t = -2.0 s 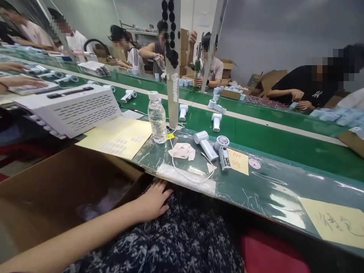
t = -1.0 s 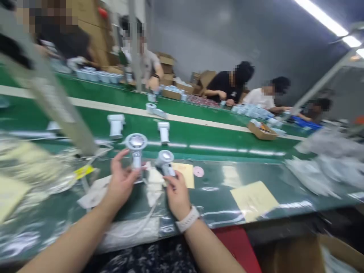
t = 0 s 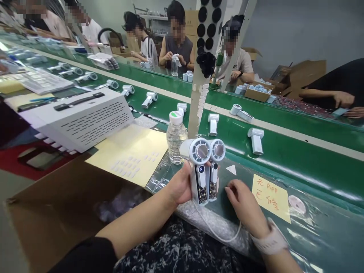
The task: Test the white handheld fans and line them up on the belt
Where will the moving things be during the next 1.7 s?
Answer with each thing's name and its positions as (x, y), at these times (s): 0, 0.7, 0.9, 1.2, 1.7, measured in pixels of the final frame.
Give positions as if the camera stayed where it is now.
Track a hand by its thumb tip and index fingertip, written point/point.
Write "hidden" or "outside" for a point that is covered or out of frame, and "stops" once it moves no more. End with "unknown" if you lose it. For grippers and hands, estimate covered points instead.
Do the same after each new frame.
white handheld fan: (200, 167) (210, 171) (210, 171) (205, 168) (209, 175)
white handheld fan: (215, 167) (231, 170) (229, 167) (224, 167) (233, 171)
white charging cable: (217, 237) (207, 254) (206, 259) (207, 255) (208, 254)
left hand: (187, 161)/(210, 170) (200, 161)/(224, 179) (200, 167)/(224, 180) (194, 158)/(220, 176) (196, 170)/(226, 185)
right hand: (225, 189)/(228, 195) (220, 216)/(222, 235) (220, 211)/(219, 229) (221, 218)/(220, 231) (229, 209)/(223, 229)

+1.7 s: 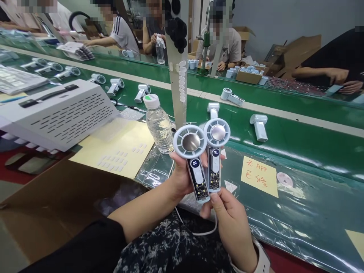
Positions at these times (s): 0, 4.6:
white handheld fan: (195, 161) (205, 159)
white handheld fan: (216, 154) (273, 135)
white charging cable: (196, 234) (174, 149)
left hand: (169, 154)/(205, 168) (208, 145)/(214, 153)
right hand: (212, 191)/(207, 209) (279, 140)/(276, 138)

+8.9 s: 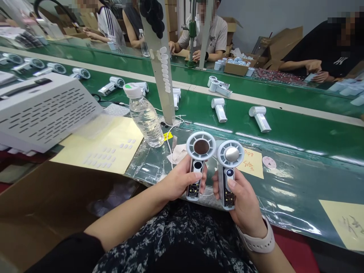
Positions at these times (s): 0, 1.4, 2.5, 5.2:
white handheld fan: (197, 165) (202, 170) (210, 172) (219, 168)
white handheld fan: (229, 173) (226, 178) (242, 180) (247, 177)
left hand: (207, 176)/(203, 167) (199, 166)/(202, 159) (207, 179)/(212, 161) (222, 190)/(230, 146)
right hand: (227, 177)/(218, 174) (234, 171)/(221, 167) (252, 169)/(236, 166) (234, 178)/(251, 152)

